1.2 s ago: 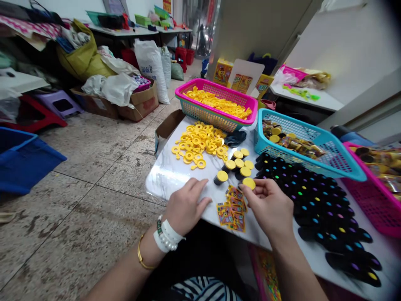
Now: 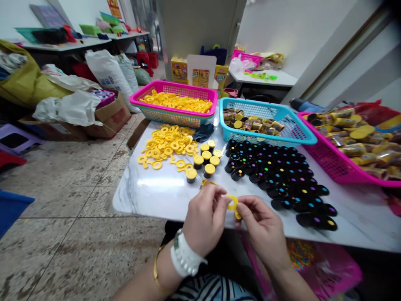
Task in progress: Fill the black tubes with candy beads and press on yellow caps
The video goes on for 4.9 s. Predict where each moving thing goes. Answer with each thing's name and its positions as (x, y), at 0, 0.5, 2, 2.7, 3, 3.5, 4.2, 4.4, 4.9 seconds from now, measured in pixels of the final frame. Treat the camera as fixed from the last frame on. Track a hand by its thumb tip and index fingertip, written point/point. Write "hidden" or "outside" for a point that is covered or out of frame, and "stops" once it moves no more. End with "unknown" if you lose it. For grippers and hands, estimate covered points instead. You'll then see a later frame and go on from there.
yellow flip cap: (232, 203) (254, 205) (236, 200) (236, 199) (236, 196) (236, 199) (236, 196) (230, 181) (221, 181)
black tube: hidden (231, 164) (230, 204) (233, 203) (233, 201) (231, 203) (231, 200) (226, 187) (218, 185)
left hand: (228, 198)/(228, 199) (236, 177)/(240, 170) (238, 204)/(235, 192) (240, 203)/(236, 198) (238, 207)/(235, 197) (241, 208)/(238, 199) (229, 205)/(233, 194) (224, 200)/(224, 181) (182, 181)/(191, 196)
right hand: (235, 205)/(233, 206) (255, 205)/(253, 213) (237, 192)/(242, 196) (234, 195)/(240, 197) (229, 197)/(237, 196) (246, 194)/(243, 193) (229, 203)/(230, 194) (222, 188)/(227, 183) (228, 168)/(232, 163)

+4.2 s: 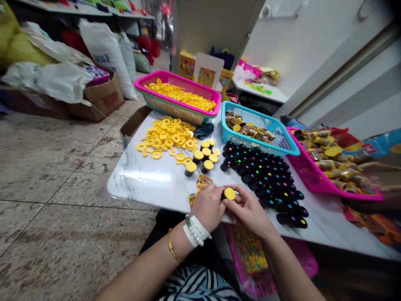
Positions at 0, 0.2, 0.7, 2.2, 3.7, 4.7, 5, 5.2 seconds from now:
yellow flip cap: (230, 193) (226, 179) (218, 178) stops
black tube: (224, 196) (221, 184) (213, 181) stops
yellow flip cap: hidden hidden hidden (164, 202) (167, 197) (171, 195) (169, 200) (171, 195)
black tube: hidden hidden (224, 166) (158, 203) (156, 206) (160, 203) (158, 209) (160, 204)
left hand: (222, 201)/(227, 191) (219, 195)/(221, 178) (186, 172)/(193, 187) (173, 203)/(171, 194) (175, 201)/(173, 193) (176, 202)/(176, 191) (178, 203)/(175, 194) (177, 204)/(175, 195)
right hand: (224, 198)/(224, 191) (219, 184)/(222, 181) (224, 167)/(228, 163) (168, 193)/(176, 196) (167, 192)/(177, 194) (168, 198)/(178, 191) (166, 197)/(175, 193) (165, 196)/(175, 194)

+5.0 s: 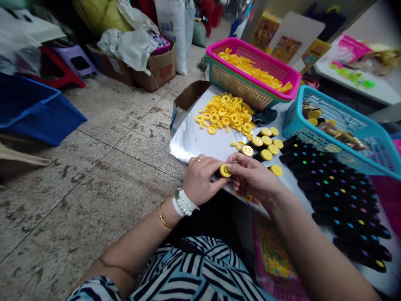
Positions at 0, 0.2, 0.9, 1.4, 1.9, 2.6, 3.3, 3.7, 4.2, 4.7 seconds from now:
black tube with yellow cap: (247, 151) (247, 151) (247, 151) (247, 151) (248, 148) (265, 140) (269, 138) (269, 138) hidden hidden
yellow flip cap: (276, 171) (276, 171) (276, 171) (276, 171) (276, 171) (275, 152) (272, 147) stops
black tube: (269, 171) (269, 171) (269, 171) (269, 171) (269, 171) (269, 156) (264, 152) stops
yellow flip cap: (226, 171) (226, 167) (230, 168) (253, 157) (300, 177) (287, 160) (288, 144) stops
black tube: (218, 174) (219, 170) (219, 173) (237, 165) (291, 182) (279, 164) (285, 151) stops
colorful printed label: hidden hidden hidden hidden hidden hidden (289, 179) (281, 175) (273, 160) (266, 159)
left hand: (229, 177)/(227, 167) (227, 177)/(226, 169) (218, 171)/(222, 167) (230, 175)/(233, 161) (245, 158)/(247, 137) (250, 148)/(256, 131) (249, 177)/(251, 169) (273, 152)/(263, 144) (285, 108)/(275, 115) (290, 101)/(285, 112)
right hand: (226, 166)/(230, 166) (222, 166)/(229, 167) (220, 174)/(223, 166) (243, 162)/(233, 153) (286, 179)/(289, 172) (271, 166)/(280, 156) (293, 184)/(289, 184) (286, 185)/(280, 186) (272, 164)/(270, 169) (269, 156)/(268, 160)

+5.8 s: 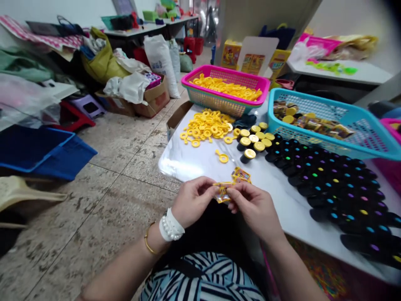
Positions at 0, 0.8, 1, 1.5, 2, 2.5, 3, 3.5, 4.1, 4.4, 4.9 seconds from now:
yellow flip cap: (250, 153) (250, 153) (250, 151) (251, 143) stops
black tube: (246, 159) (246, 159) (245, 154) (246, 152) stops
yellow flip cap: (223, 158) (223, 158) (223, 158) (222, 158) (232, 174) (237, 192) (242, 168) (280, 204) (284, 206) (287, 195) (273, 175)
black tube: hidden hidden hidden hidden hidden hidden hidden hidden (276, 151) (269, 176) (262, 175)
colorful printed label: (222, 191) (213, 186) (213, 187) (204, 178) (206, 182) (211, 181) (220, 184) (226, 181) stops
left hand: (218, 188)/(217, 190) (211, 184)/(208, 186) (210, 184)/(208, 184) (201, 178)/(198, 178) (204, 179)/(200, 181) (211, 180)/(208, 181) (219, 180)/(217, 181) (238, 167)/(234, 167) (274, 159)/(271, 150) (266, 181)/(268, 171) (266, 186)/(264, 183)
right hand: (228, 189)/(228, 194) (236, 170)/(234, 169) (243, 159)/(241, 161) (223, 158)/(223, 155) (228, 171)/(229, 166) (233, 186)/(238, 185) (244, 175)/(243, 172) (288, 207)/(283, 210) (287, 210)/(282, 210) (295, 192)/(286, 196) (275, 169)/(274, 177)

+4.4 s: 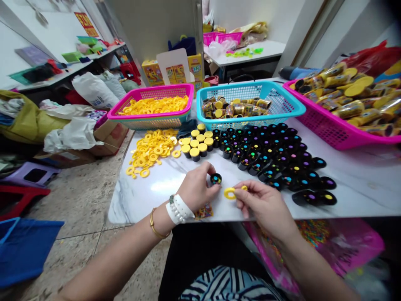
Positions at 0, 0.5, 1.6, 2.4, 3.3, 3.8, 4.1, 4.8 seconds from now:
yellow flip cap: (231, 193) (216, 178) (217, 177) (184, 167) (170, 172) stops
black tube: (216, 179) (212, 180) (212, 181) (182, 172) (173, 178) stops
bunch of colorful printed labels: (204, 212) (204, 212) (204, 212) (204, 212) (196, 204) (199, 202) (196, 204) (194, 208)
left hand: (217, 184)/(215, 174) (219, 188)/(218, 186) (221, 186)/(220, 184) (191, 177)/(185, 179) (183, 216)/(182, 217) (194, 209)/(188, 207) (190, 211)/(185, 203) (193, 229)/(183, 212)
right hand: (234, 189)/(233, 192) (215, 172)/(221, 177) (211, 178)/(217, 174) (217, 191)/(216, 177) (199, 202)/(198, 188) (199, 211)/(202, 198) (201, 205)/(199, 193) (203, 208)/(203, 213)

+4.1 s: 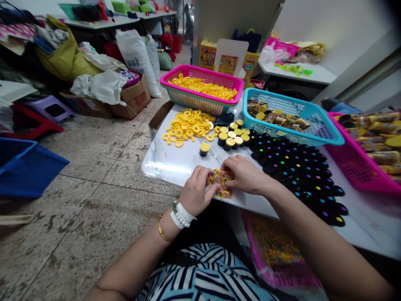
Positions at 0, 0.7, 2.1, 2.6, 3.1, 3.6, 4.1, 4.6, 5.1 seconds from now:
yellow flip cap: hidden hidden (180, 143) (238, 200) (241, 188) (238, 191) (246, 189) (246, 194) (296, 224)
bunch of colorful printed labels: (219, 182) (219, 185) (359, 210) stops
pile of yellow flip caps: (190, 126) (190, 126) (190, 126) (190, 126) (192, 126) (201, 139) (202, 140) (203, 139) (209, 139)
left hand: (217, 185)/(216, 177) (216, 199)/(215, 182) (184, 147)/(177, 145) (239, 196)/(238, 194) (190, 110)/(191, 113) (195, 129)/(197, 131) unknown
right hand: (223, 185)/(224, 175) (226, 188)/(224, 191) outside (241, 204)/(235, 202) (244, 195)/(241, 194) (243, 198)/(240, 197) (249, 196)/(246, 197) (253, 199)/(247, 200) (301, 228)/(296, 230)

